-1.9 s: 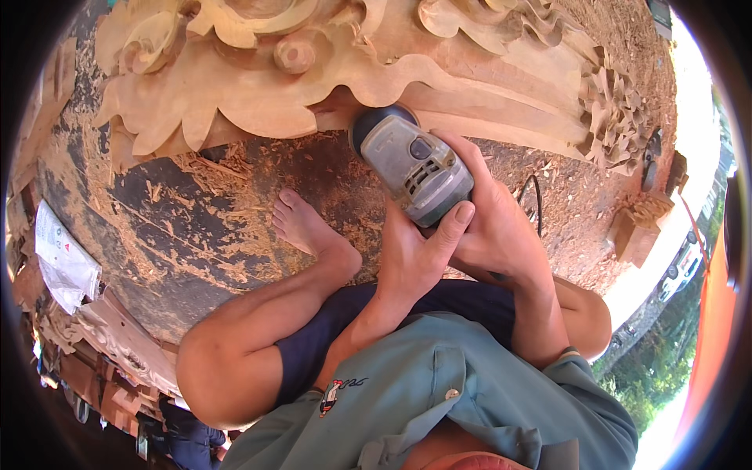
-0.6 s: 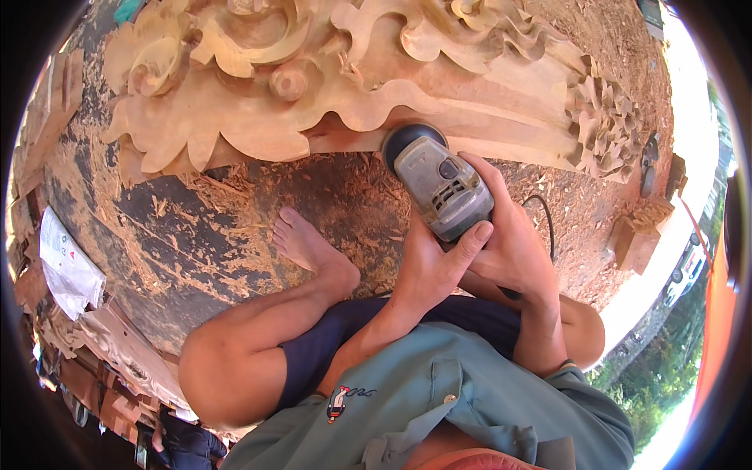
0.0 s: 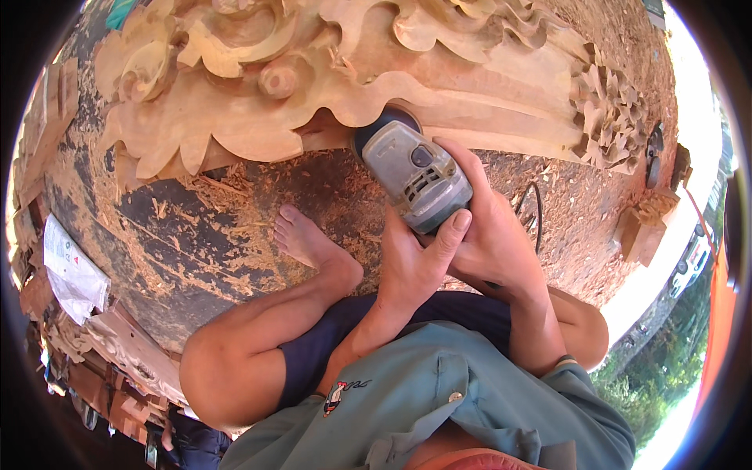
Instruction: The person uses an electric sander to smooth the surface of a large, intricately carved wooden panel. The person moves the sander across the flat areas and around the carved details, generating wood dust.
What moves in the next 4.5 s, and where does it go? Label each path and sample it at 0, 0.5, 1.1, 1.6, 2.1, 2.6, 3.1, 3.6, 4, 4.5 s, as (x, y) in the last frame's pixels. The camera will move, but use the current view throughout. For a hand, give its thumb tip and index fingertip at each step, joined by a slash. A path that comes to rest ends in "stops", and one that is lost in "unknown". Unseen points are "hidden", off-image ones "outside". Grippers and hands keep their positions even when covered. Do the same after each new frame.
grey electric disc sander: (415, 174) (410, 189) (441, 185) (460, 175) (493, 183) (539, 195) (508, 188) (502, 172) (505, 187) (513, 175)
left hand: (465, 216)/(432, 182) (460, 222)/(437, 190) (486, 223)/(468, 192) (502, 220)/(469, 178) (527, 231)/(504, 190) (556, 239)/(542, 197) (538, 228)/(519, 193) (537, 215)/(510, 175) (543, 225)/(514, 189) (543, 219)/(518, 184)
right hand: (427, 234)/(440, 145) (425, 241)/(431, 155) (449, 239)/(463, 157) (461, 228)/(487, 151) (492, 239)/(522, 159) (533, 242)/(572, 182) (518, 229)/(539, 169) (514, 221)/(537, 149) (520, 233)/(534, 158) (526, 222)/(545, 154)

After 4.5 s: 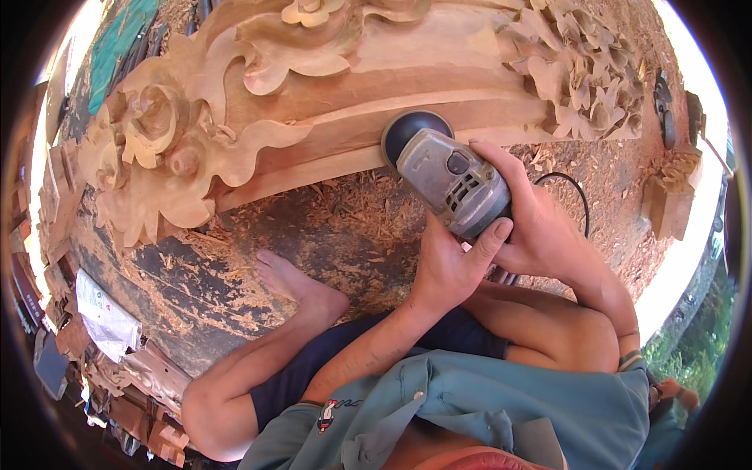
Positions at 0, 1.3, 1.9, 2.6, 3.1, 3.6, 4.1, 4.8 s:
grey electric disc sander: (451, 181) (412, 193) (399, 208) (378, 216) (408, 193) (423, 201) (435, 191) (470, 187)
left hand: (503, 227)/(474, 188) (477, 234)/(452, 191) (463, 240)/(446, 201) (445, 242)/(424, 201) (464, 233)/(450, 188) (482, 231)/(471, 198) (494, 230)/(478, 193) (523, 230)/(500, 191)
right hand: (479, 236)/(477, 146) (447, 247)/(422, 147) (438, 253)/(404, 164) (421, 253)/(380, 160) (442, 242)/(413, 147) (459, 242)/(435, 151) (470, 233)/(453, 143) (496, 231)/(494, 144)

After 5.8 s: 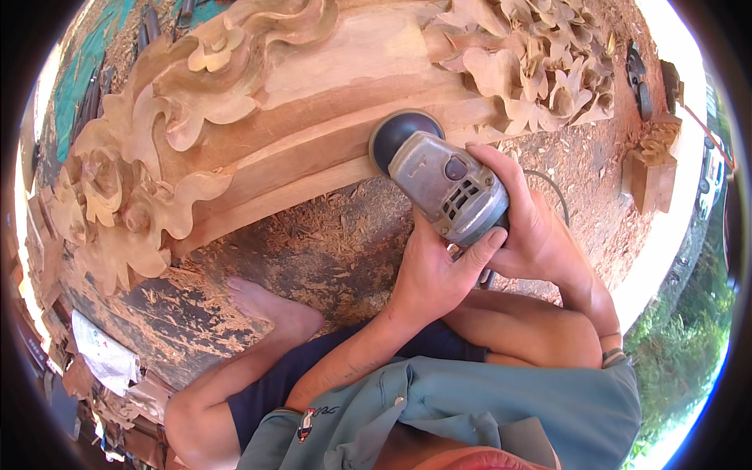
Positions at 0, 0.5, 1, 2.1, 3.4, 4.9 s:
grey electric disc sander: (447, 184) (462, 197) (477, 181) (529, 218) (487, 176) (496, 166)
left hand: (499, 239)/(468, 192) (509, 245)/(474, 193) (521, 235)/(486, 190) (583, 269)/(530, 220) (525, 198)/(458, 180) (539, 151)/(478, 169)
right hand: (473, 238)/(473, 149) (485, 241)/(491, 156) (489, 236)/(507, 150) (560, 288)/(556, 160) (505, 237)/(515, 136) (502, 244)/(519, 134)

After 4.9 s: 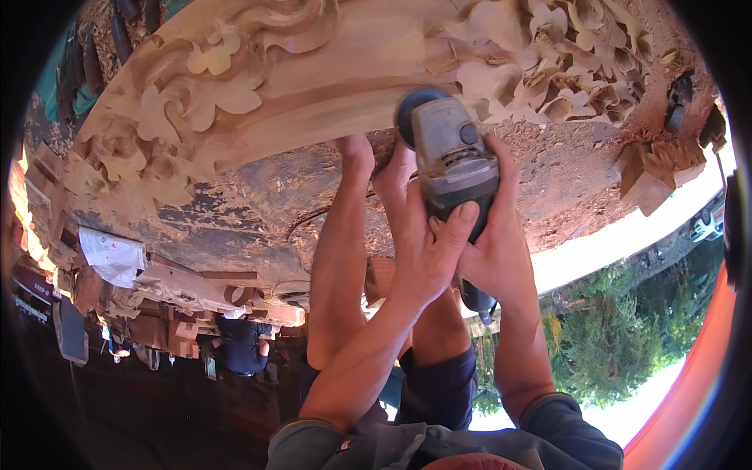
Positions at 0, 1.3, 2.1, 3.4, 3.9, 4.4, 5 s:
grey electric disc sander: (454, 168) (349, 178) (469, 262) (392, 395) (342, 416) (323, 355) (327, 128)
left hand: (470, 200)/(445, 153) (352, 208)/(359, 172) (480, 306)/(447, 242) (255, 325)/(287, 283) (250, 379)/(256, 361) (284, 372)/(257, 296) (319, 147)/(309, 73)
right hand: (438, 221)/(491, 140) (358, 230)/(381, 135) (436, 308)/(508, 230) (401, 406)/(395, 372) (347, 424)/(351, 394) (328, 384)/(325, 332) (339, 143)/(322, 146)

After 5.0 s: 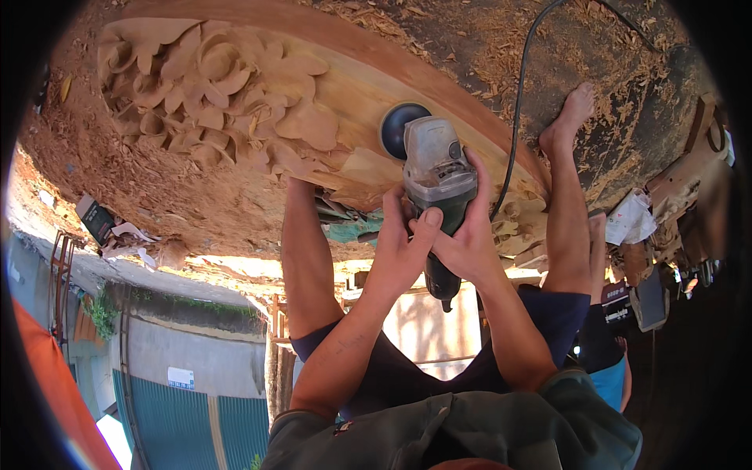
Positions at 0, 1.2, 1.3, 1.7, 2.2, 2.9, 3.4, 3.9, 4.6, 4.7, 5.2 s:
grey electric disc sander: (438, 179) (400, 173) (413, 176) (456, 202) (472, 211) (420, 187) (466, 214) (470, 212) (399, 170) (412, 177) (416, 179)
left hand: (437, 208)/(414, 187) (411, 204)/(388, 174) (425, 209)/(402, 176) (459, 225)/(434, 201) (462, 233)/(436, 208) (430, 219)/(407, 188) (469, 240)/(444, 217) (470, 236)/(448, 214) (403, 204)/(393, 176) (421, 212)/(405, 181) (427, 213)/(401, 180)
right hand: (418, 223)/(466, 152) (390, 225)/(437, 144) (401, 227)/(448, 152) (432, 238)/(480, 177) (437, 242)/(484, 184) (407, 235)/(455, 166) (445, 245)/(492, 200) (445, 241)/(496, 198) (392, 226)/(434, 151) (402, 230)/(446, 158) (403, 231)/(446, 157)

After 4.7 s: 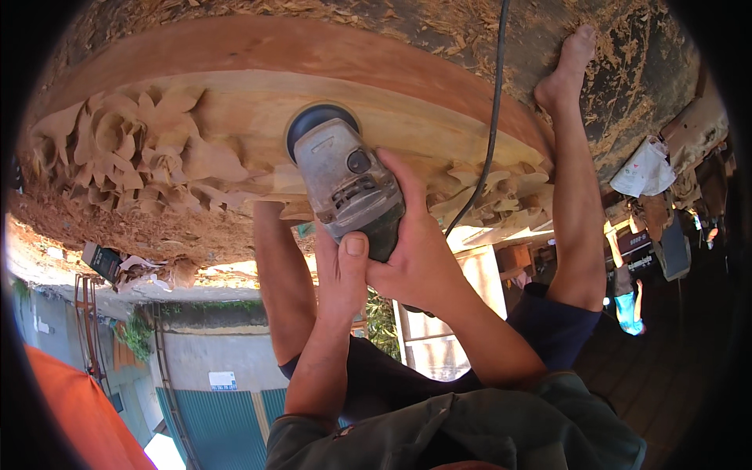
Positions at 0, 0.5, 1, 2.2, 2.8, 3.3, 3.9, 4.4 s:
grey electric disc sander: (349, 186) (351, 189) (342, 183) (333, 187) (423, 204) (444, 205) (427, 202) (444, 208)
left hand: (361, 232)/(351, 186) (363, 237)/(344, 187) (349, 234)/(335, 181) (347, 236)/(328, 183) (427, 245)/(395, 207) (448, 243)/(417, 213) (436, 243)/(405, 206) (449, 248)/(417, 216)
right hand: (347, 254)/(390, 150) (345, 257)/(386, 152) (336, 252)/(374, 146) (336, 264)/(375, 147) (397, 264)/(447, 171) (420, 261)/(470, 171) (409, 259)/(457, 172) (414, 255)/(476, 190)

